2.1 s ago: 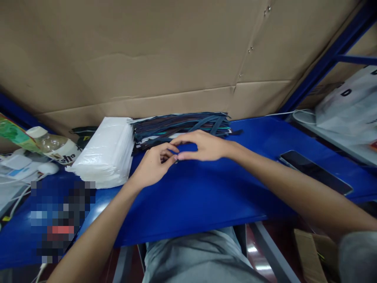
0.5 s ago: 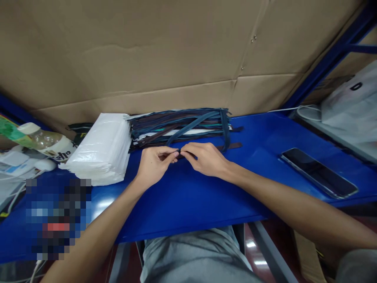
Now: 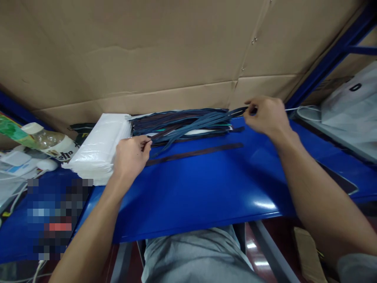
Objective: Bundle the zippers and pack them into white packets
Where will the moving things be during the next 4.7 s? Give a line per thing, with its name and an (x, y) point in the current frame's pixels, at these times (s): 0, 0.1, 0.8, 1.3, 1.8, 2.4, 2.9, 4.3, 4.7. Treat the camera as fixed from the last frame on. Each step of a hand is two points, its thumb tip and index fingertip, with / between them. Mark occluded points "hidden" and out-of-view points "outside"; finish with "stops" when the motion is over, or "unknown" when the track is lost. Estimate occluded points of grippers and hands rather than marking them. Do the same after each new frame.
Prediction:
blue-grey zipper: (197, 126) (201, 125) (191, 136) (179, 143) (193, 142) (197, 151) (195, 155) stops
left hand: (153, 144)/(154, 145) (150, 143)/(152, 144) (184, 156)/(181, 157) (186, 155)/(186, 157) (170, 146)/(170, 151) (143, 164)/(140, 169) (144, 165)/(141, 167) (156, 148)/(156, 145) (169, 138)/(166, 137)
right hand: (247, 113)/(243, 115) (256, 113)/(254, 114) (210, 138)/(212, 134) (191, 156)/(193, 149) (211, 139)/(212, 132) (249, 137)/(249, 130) (243, 138)/(244, 135) (213, 149)/(208, 149) (203, 149)/(194, 143)

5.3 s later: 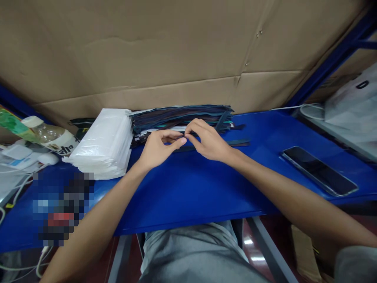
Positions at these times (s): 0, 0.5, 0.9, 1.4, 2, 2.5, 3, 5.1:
blue-grey zipper: (219, 124) (223, 126) (225, 128) (228, 127) (197, 119) (191, 130) (185, 134) (199, 146)
left hand: (187, 139)/(185, 140) (183, 136)/(181, 143) (184, 137)/(183, 143) (182, 136)/(180, 143) (146, 130)/(145, 131) (170, 138)/(168, 137) (187, 147)/(185, 148) (144, 137)/(144, 137)
right hand: (188, 135)/(185, 138) (182, 139)/(185, 145) (187, 140)/(191, 142) (192, 137)/(193, 141) (249, 112)/(249, 112) (223, 124)/(223, 123) (189, 145)/(191, 143) (228, 127)/(232, 128)

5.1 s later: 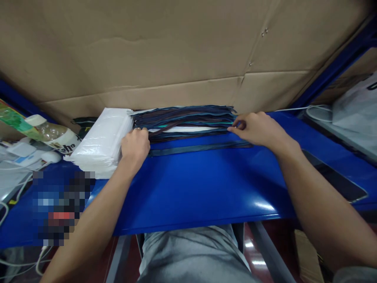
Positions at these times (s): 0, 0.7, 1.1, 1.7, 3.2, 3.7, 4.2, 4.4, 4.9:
dark brown zipper: (177, 123) (187, 132) (187, 133) (198, 122) (208, 132) (202, 145) (197, 147) stops
left hand: (144, 138)/(145, 137) (186, 148)/(187, 148) (187, 149)/(188, 151) (151, 137)/(151, 136) (152, 143)/(149, 148) (151, 153)/(146, 159) (146, 134)/(144, 130) (142, 128)/(142, 122) (137, 124)/(143, 122)
right hand: (230, 129)/(234, 130) (190, 149)/(188, 149) (194, 147)/(193, 151) (251, 114)/(248, 116) (267, 122)/(270, 119) (258, 131)/(255, 131) (243, 125)/(246, 125) (229, 131)/(231, 132) (219, 134)/(224, 138)

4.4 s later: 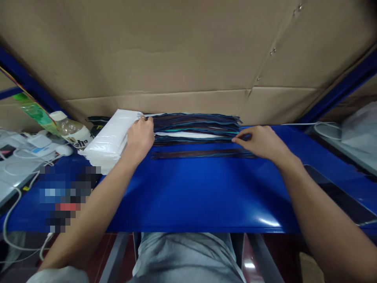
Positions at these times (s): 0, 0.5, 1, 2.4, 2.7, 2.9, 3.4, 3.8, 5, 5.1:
dark navy zipper: hidden hidden hidden (202, 137) (209, 125) (209, 127) (201, 135) (197, 147) (213, 142) (214, 147)
left hand: (151, 130)/(152, 124) (146, 125)/(152, 124) (149, 120)/(149, 119) (177, 140)/(178, 141) (153, 134)/(155, 132) (151, 134)/(153, 133) (180, 146)/(183, 139) (198, 156)/(194, 156) (154, 150)/(152, 154) (156, 152)/(153, 157)
right hand: (234, 139)/(236, 141) (224, 141)/(229, 146) (221, 143)/(225, 147) (221, 138)/(218, 140) (272, 125)/(268, 128) (274, 128)/(272, 131) (235, 138)/(236, 137) (201, 155)/(205, 150) (286, 136)/(281, 134) (286, 138)/(282, 136)

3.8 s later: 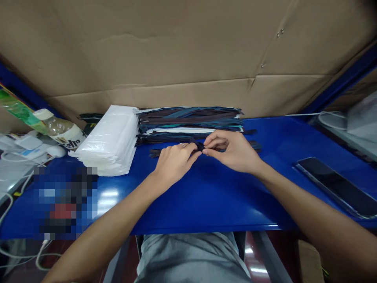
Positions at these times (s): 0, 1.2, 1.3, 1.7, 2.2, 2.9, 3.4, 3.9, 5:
dark navy zipper: (199, 145) (216, 138) (216, 143) (213, 148) (210, 149) stops
dark brown zipper: hidden hidden hidden hidden hidden (195, 117) (195, 117) (195, 117) (232, 133)
left hand: (198, 153)/(195, 153) (152, 148)/(150, 152) (154, 150)/(150, 156) (154, 154)/(149, 161) (150, 130)/(150, 124) (147, 124)/(151, 123) (148, 124)/(151, 121) (147, 123)/(148, 124) (201, 148)/(200, 150)
right hand: (203, 152)/(206, 146) (290, 128)/(285, 126) (291, 130)/(286, 128) (281, 136)/(278, 136) (236, 132)/(236, 131) (217, 141)/(219, 144) (216, 142)/(220, 146) (216, 142)/(220, 147) (200, 151)/(198, 154)

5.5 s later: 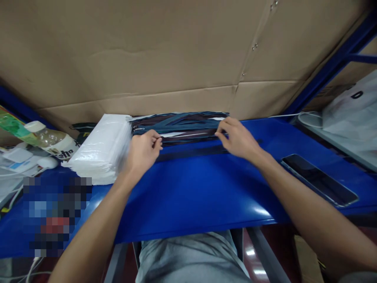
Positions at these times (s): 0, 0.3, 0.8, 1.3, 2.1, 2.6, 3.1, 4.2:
dark brown zipper: (190, 137) (191, 133) (193, 143) (186, 142) (202, 142) (198, 150) stops
left hand: (161, 141)/(162, 141) (142, 137)/(141, 135) (190, 156)/(186, 154) (184, 155)/(184, 157) (149, 155)/(146, 158) (149, 159)/(145, 163) (142, 133)/(144, 126) (144, 133)/(147, 132)
right hand: (218, 133)/(219, 135) (237, 126)/(238, 130) (198, 150)/(203, 146) (193, 154)/(196, 150) unknown

